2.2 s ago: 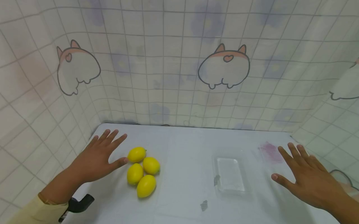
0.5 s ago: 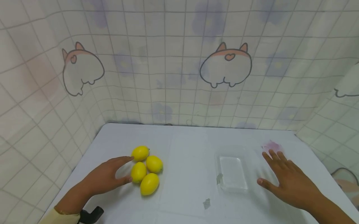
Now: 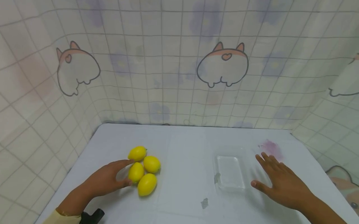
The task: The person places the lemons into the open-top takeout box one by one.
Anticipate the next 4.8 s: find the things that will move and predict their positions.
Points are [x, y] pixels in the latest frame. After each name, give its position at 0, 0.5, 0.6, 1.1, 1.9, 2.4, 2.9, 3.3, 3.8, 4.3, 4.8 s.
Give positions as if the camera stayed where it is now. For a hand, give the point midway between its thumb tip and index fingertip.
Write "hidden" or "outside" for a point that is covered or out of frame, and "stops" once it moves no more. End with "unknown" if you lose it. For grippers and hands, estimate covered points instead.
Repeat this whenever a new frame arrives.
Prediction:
yellow lemon: [136, 173] [136, 173] [136, 173] [136, 173] [136, 173] [133, 169] [142, 160] [154, 159] [164, 159] [174, 160] [184, 162]
left hand: [136, 169] [137, 171] [137, 171] [138, 171] [139, 171] [136, 167] [145, 158] [156, 157] [165, 157] [175, 158] [184, 160]
right hand: [251, 166] [247, 171] [246, 172] [245, 173] unknown

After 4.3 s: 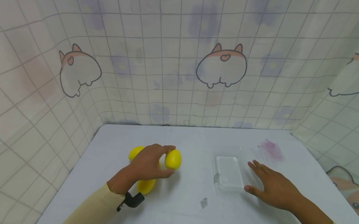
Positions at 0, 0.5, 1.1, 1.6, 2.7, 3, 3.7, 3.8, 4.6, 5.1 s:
yellow lemon: [173, 160] [183, 161] [195, 165] [205, 169] [225, 173] [228, 173] [234, 172] [235, 172] [238, 177] [238, 177]
left hand: [174, 158] [183, 159] [196, 163] [205, 166] [225, 170] [228, 170] [234, 170] stops

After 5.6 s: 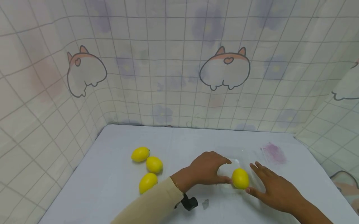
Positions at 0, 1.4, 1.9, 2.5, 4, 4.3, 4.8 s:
left hand: [229, 171] [183, 168] [167, 169] [154, 173] [150, 181] stops

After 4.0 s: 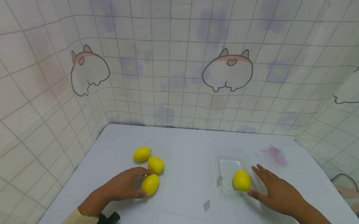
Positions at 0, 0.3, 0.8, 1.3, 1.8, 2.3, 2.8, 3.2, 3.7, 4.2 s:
yellow lemon: [150, 185] [150, 185] [151, 185] [154, 179] [163, 172] [175, 169] [187, 168] [197, 169] [207, 170] [216, 171]
left hand: [151, 181] [152, 182] [153, 182] [156, 176] [163, 170] [176, 167] [186, 166] [197, 167] unknown

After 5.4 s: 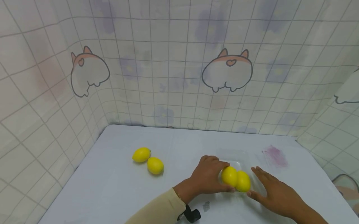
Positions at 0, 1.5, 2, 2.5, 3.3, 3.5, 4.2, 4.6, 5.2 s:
left hand: [230, 174] [227, 173] [213, 165] [198, 164] [174, 162] [169, 161] [159, 163] stops

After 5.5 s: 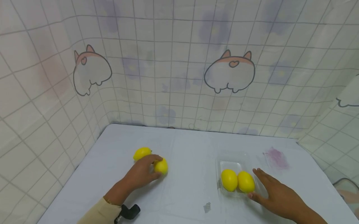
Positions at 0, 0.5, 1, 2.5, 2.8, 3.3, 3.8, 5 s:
yellow lemon: [161, 166] [165, 166] [171, 165] [206, 160] [213, 160] [223, 161] [228, 161] [234, 164]
left hand: [162, 165] [167, 163] [172, 163] [205, 158] [213, 158] [222, 158] [228, 158] [233, 159]

